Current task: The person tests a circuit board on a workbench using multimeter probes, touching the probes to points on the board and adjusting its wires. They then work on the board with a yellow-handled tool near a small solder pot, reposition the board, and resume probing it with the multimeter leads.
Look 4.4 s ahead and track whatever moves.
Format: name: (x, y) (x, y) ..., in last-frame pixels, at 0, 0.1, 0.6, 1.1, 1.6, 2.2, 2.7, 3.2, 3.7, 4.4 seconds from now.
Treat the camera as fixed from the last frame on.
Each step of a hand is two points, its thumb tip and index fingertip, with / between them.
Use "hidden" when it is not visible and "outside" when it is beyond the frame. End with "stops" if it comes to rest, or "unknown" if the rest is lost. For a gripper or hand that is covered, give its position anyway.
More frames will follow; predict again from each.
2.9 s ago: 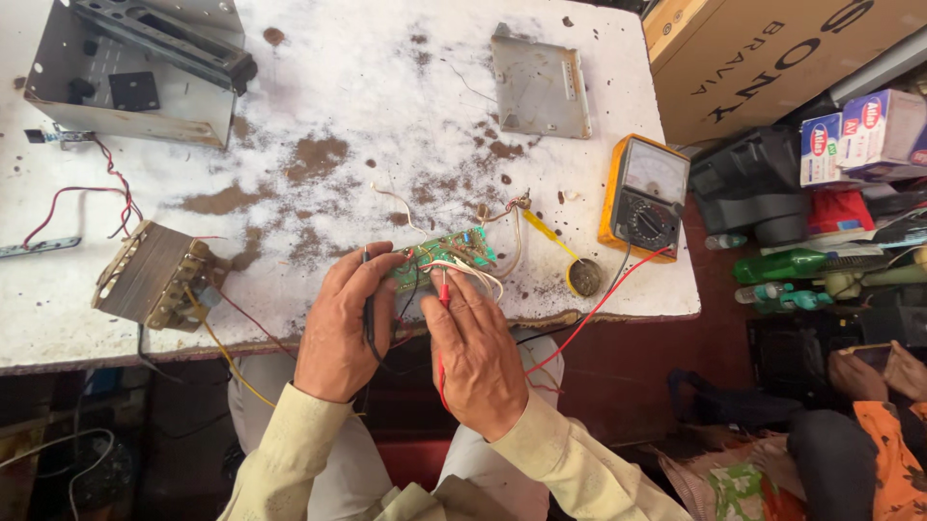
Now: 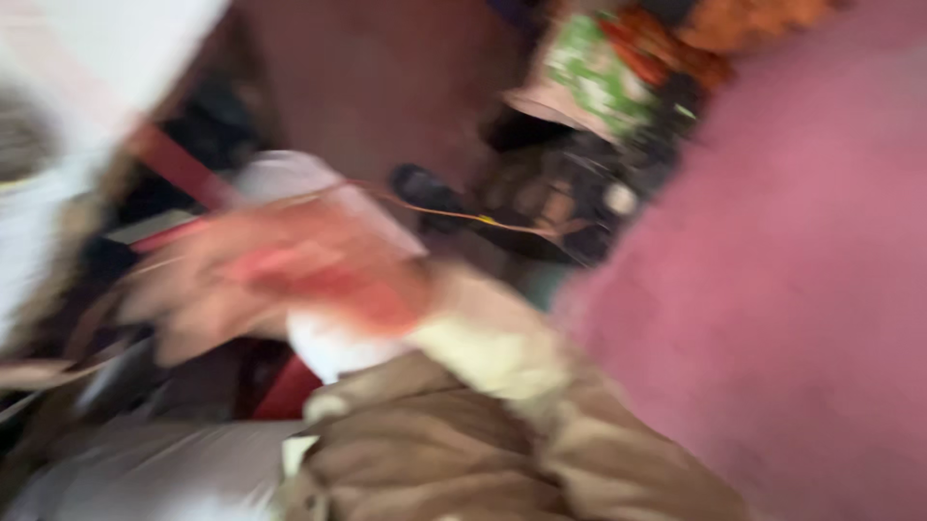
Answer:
red multimeter probe lead: (304, 275) (435, 222) (405, 170) (349, 109) (237, 40) stops
twisted red and yellow wire pair: (485, 220) (485, 220) (485, 220) (485, 220) (141, 282) (177, 316) (171, 325) (90, 457) hidden hidden
right hand: (251, 290)/(242, 291) (369, 189)/(352, 187) (432, 105)/(439, 64) (417, 108)/(439, 63) (233, 229)/(220, 219) (274, 237)/(278, 244) (279, 252)/(286, 252) (307, 293)/(285, 283) outside outside

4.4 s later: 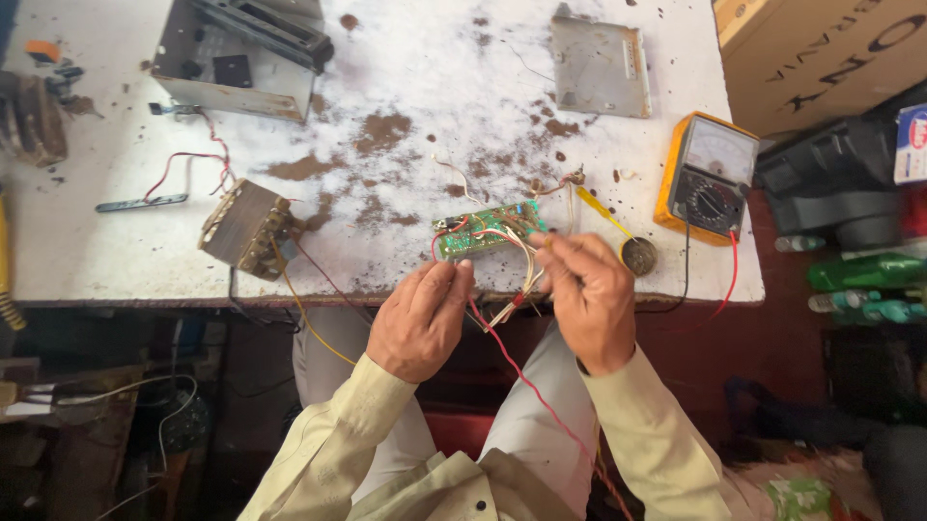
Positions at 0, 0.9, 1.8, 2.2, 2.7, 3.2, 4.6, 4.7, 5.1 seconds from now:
green circuit board with attached wires: (488, 230) (488, 230) (488, 230) (525, 246) stops
twisted red and yellow wire pair: (507, 347) (522, 394) (523, 335) (519, 337) (503, 337) (492, 336) stops
left hand: (463, 291)/(467, 261) (472, 340)/(472, 324) (483, 263)/(468, 259) (487, 284)/(472, 282) stops
right hand: (544, 253)/(539, 237) (586, 240)/(588, 225) (550, 287)/(551, 273) (551, 268)/(552, 254) (527, 272)/(524, 257) (508, 270)/(511, 257) stops

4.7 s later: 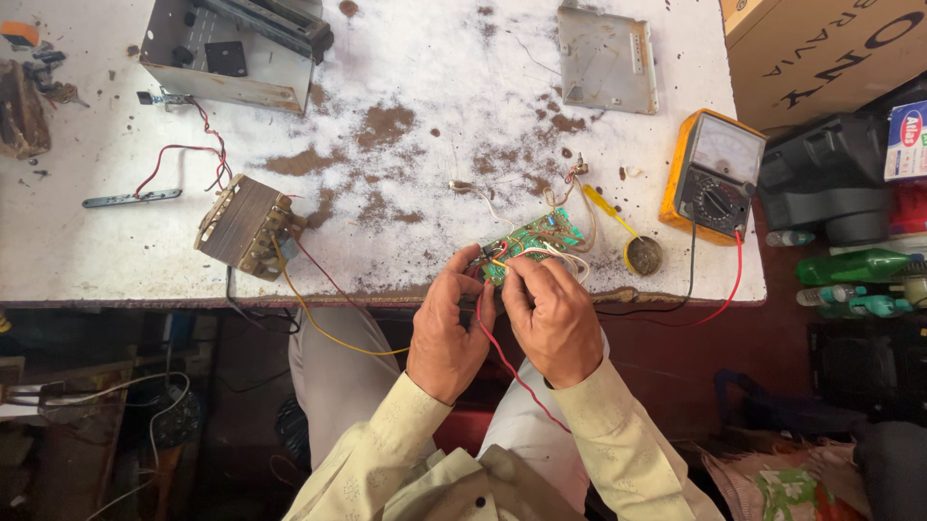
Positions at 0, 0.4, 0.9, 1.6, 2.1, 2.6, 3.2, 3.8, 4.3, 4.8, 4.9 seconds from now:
twisted red and yellow wire pair: (500, 349) (501, 348) (501, 348) (537, 415) (553, 428) (594, 394) (596, 382) (616, 405) (610, 403) (632, 388) (646, 379)
left hand: (489, 290)/(474, 284) (490, 290)/(476, 284) (490, 291)/(476, 285) (507, 383)/(506, 369) (535, 432)/(531, 423) (528, 335)/(526, 344) (502, 343)/(500, 329) (532, 381)/(542, 361) (574, 382)/(583, 362) (579, 378)/(586, 374) (577, 374)/(582, 372)
right hand: (510, 275)/(514, 259) (509, 275)/(513, 259) (508, 275)/(512, 260) (584, 373)/(563, 364) (556, 442)/(549, 434) (598, 406)/(592, 401) (598, 392)/(589, 392) (615, 422)/(611, 422) (601, 412)/(610, 410) (622, 398)/(625, 397) (631, 393)/(632, 391)

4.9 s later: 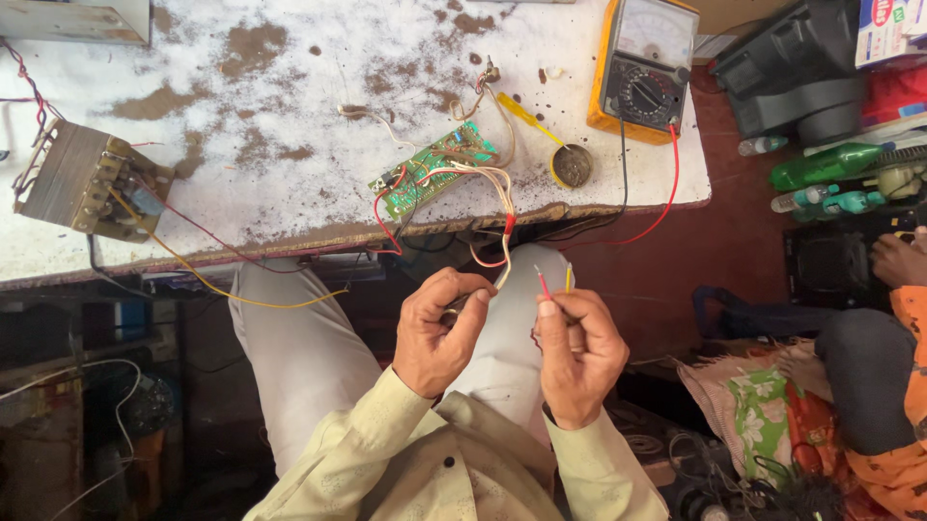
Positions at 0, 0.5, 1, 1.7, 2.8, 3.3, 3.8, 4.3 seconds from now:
twisted red and yellow wire pair: (556, 291) (540, 297) (518, 296) (511, 315) (499, 308) (514, 300) (528, 293) (515, 305)
left hand: (483, 295)/(489, 292) (492, 290)/(488, 256) (480, 283)/(481, 282) (482, 293)/(483, 292) (474, 297)/(477, 286) (503, 273)/(502, 261) (488, 273)/(493, 253) (497, 284)/(505, 276)
right hand: (542, 307)/(542, 306) (531, 311)/(533, 308) (512, 307)/(517, 302) (511, 308)/(519, 290) (507, 298)/(510, 276) (485, 226)/(486, 220) (545, 269)/(540, 261) (527, 308)/(526, 294)

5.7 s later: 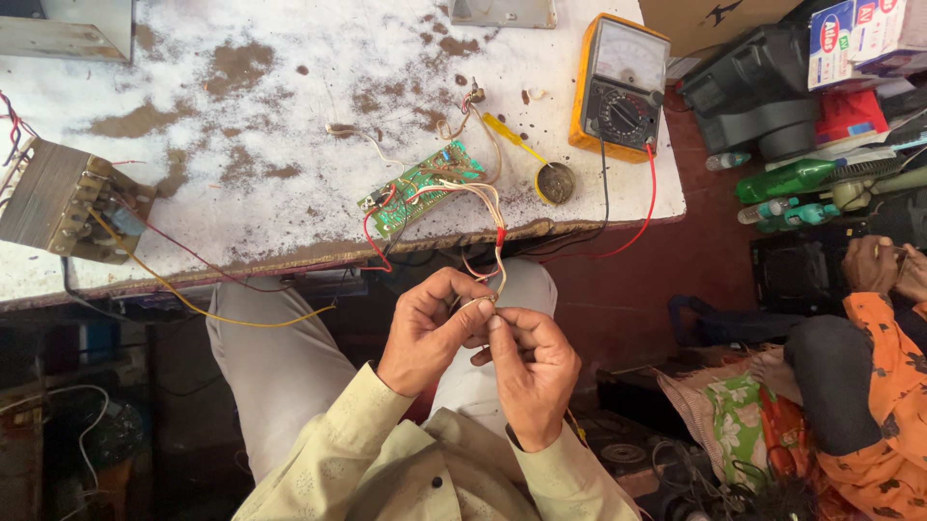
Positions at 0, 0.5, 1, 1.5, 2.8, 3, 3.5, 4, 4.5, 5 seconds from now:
green circuit board with attached wires: (423, 188) (423, 188) (423, 188) (423, 188) (397, 169) (395, 164) (402, 162) (407, 169) (408, 187) (418, 186)
twisted red and yellow wire pair: (492, 318) (499, 349) (494, 333) (498, 325) (418, 299) hidden hidden hidden (445, 284) (445, 284)
left hand: (484, 306)/(484, 301) (489, 325)/(487, 315) (486, 338)/(490, 320) (483, 330)/(485, 317) (425, 337)/(433, 310) (402, 319)/(406, 290) (370, 214)/(336, 154) (375, 222)/(345, 164) (375, 230)/(355, 169) (374, 229)/(359, 169)
right hand: (496, 321)/(492, 312) (517, 338)/(505, 309) (506, 325)/(511, 334) (510, 331)/(509, 315) (413, 222)/(405, 179) (411, 221)/(396, 177) (407, 230)/(398, 174) (412, 238)/(404, 190) (421, 195)/(386, 170) (436, 205)/(432, 184)

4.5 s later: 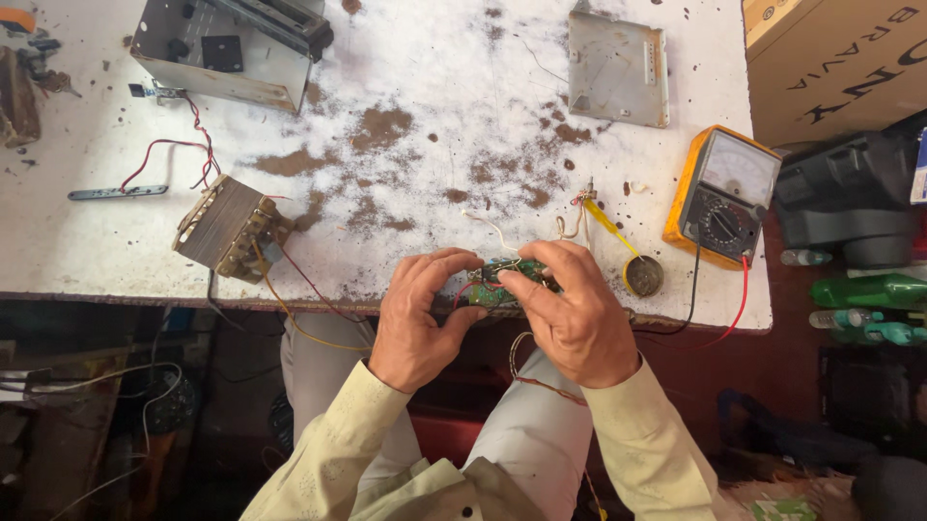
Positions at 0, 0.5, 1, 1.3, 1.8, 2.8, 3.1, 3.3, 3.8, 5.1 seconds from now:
right hand: (527, 293)/(505, 270) (542, 307)/(545, 291) (469, 362)/(512, 290) (474, 354)/(505, 291) (542, 313)/(549, 290) (554, 298)/(564, 281) (519, 294)/(514, 270) (502, 285)/(495, 270) (507, 264)/(490, 253) (634, 231)/(641, 229)

